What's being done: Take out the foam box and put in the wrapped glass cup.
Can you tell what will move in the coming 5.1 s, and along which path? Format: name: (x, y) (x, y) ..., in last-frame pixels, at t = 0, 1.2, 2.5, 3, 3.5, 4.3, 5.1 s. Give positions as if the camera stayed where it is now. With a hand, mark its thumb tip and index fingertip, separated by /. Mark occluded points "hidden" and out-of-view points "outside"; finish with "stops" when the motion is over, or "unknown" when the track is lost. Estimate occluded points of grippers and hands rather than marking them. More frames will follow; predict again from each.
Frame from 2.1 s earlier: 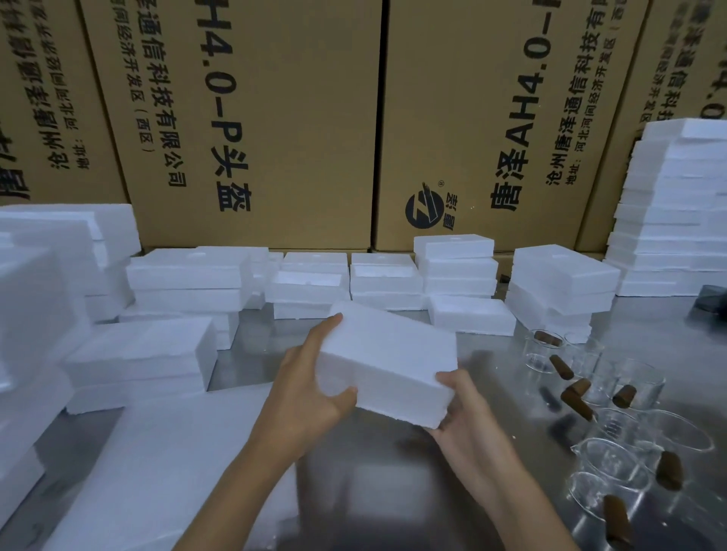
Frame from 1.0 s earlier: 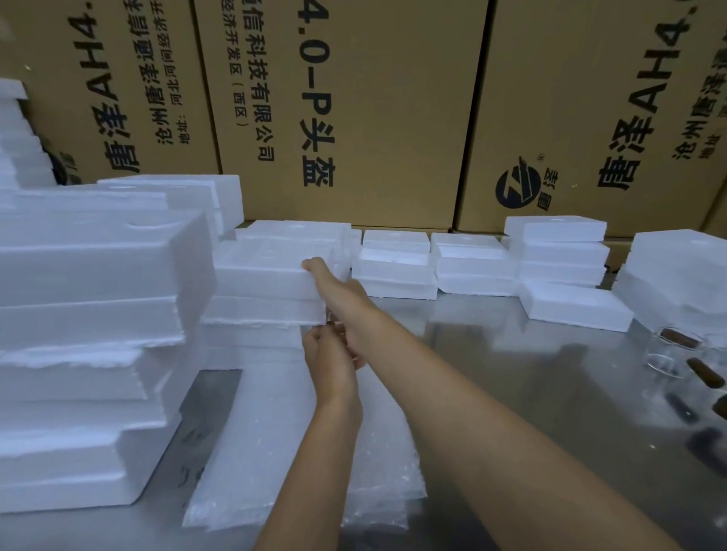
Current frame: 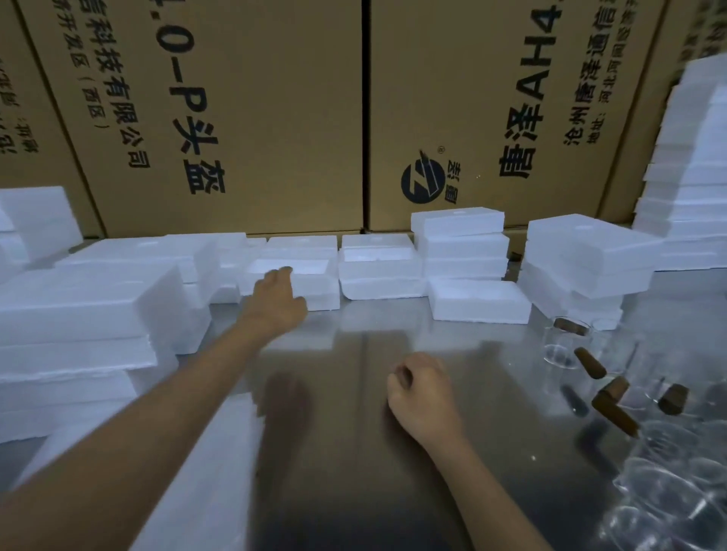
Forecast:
white foam tray: (290, 275) (333, 361) (388, 481) stops
glass cup with wooden handle: (655, 507) (655, 507) (585, 459) (325, 376) (269, 422) (289, 438) (278, 463)
bubble wrap sheet: (182, 483) (182, 483) (132, 477) (163, 465) (203, 446) (257, 430) (284, 441)
left hand: (296, 297)/(287, 268) (341, 377)/(332, 360) (239, 470)/(210, 473) (203, 419)/(212, 436) (204, 455)/(218, 481) (176, 401)/(193, 388) (264, 458)/(292, 432)
right hand: (394, 378)/(400, 384) (438, 353)/(427, 355) (622, 529)/(620, 544) (323, 431)/(315, 446) (246, 479)/(233, 491) (284, 453)/(258, 446) (238, 489)/(215, 460)

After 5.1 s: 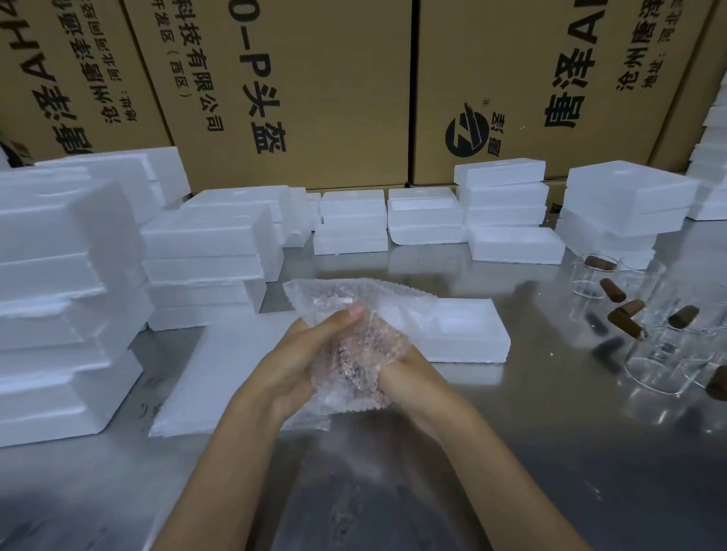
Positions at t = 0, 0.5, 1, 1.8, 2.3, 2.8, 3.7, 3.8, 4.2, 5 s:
glass cup with wooden handle: (352, 350) (351, 348) (326, 315) (398, 361) (392, 362) (402, 371) (401, 368) (402, 363) (381, 329) (427, 312)
bubble wrap sheet: (354, 339) (359, 340) (343, 302) (408, 339) (392, 354) (404, 369) (405, 373) (406, 365) (384, 329) (431, 311)
left hand: (367, 306)/(374, 308) (356, 294)/(370, 298) (310, 275)/(337, 265) (388, 344)/(382, 334) (367, 335)/(383, 338) (395, 362)/(393, 375) (402, 359)/(398, 362) (419, 383)/(399, 375) (401, 341)/(374, 311) (436, 313)/(424, 279)
right hand: (341, 339)/(325, 323) (341, 324)/(329, 315) (348, 343)/(349, 347) (411, 302)/(411, 308) (387, 339)/(399, 348) (430, 305)/(402, 325) (406, 321)/(408, 352) (417, 305)/(408, 345) (480, 323)/(499, 304) (500, 319)/(497, 296)

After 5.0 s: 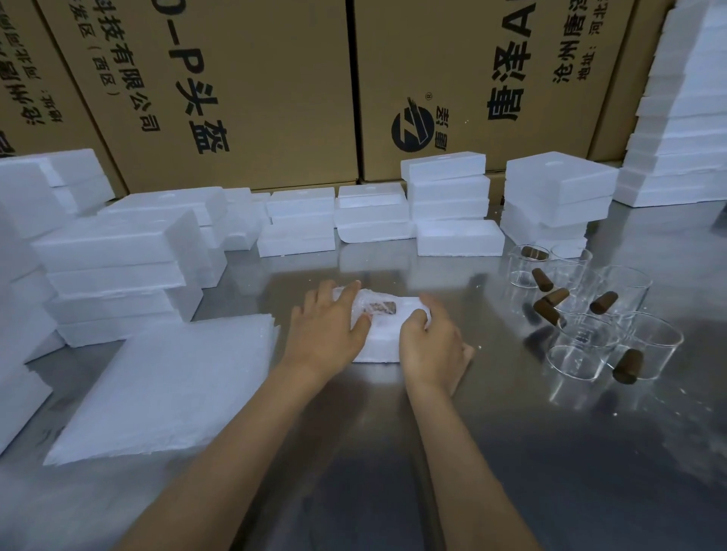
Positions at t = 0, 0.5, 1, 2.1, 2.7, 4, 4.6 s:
white foam tray: (373, 331) (374, 326) (377, 328) (355, 337) (355, 340) (353, 336) (354, 333)
white foam lid: (459, 239) (459, 239) (446, 238) (353, 287) (356, 298) stops
left hand: (366, 312)/(355, 277) (428, 251)/(424, 222) (427, 239)/(421, 232) (308, 270)/(316, 265) (312, 283)/(321, 277) (316, 289)/(307, 271) (317, 286)/(308, 268)
right hand: (426, 315)/(427, 291) (436, 293)/(415, 302) (440, 287)/(424, 290) (397, 278)/(410, 308) (405, 285)/(407, 303) (396, 283)/(387, 283) (398, 281)/(390, 276)

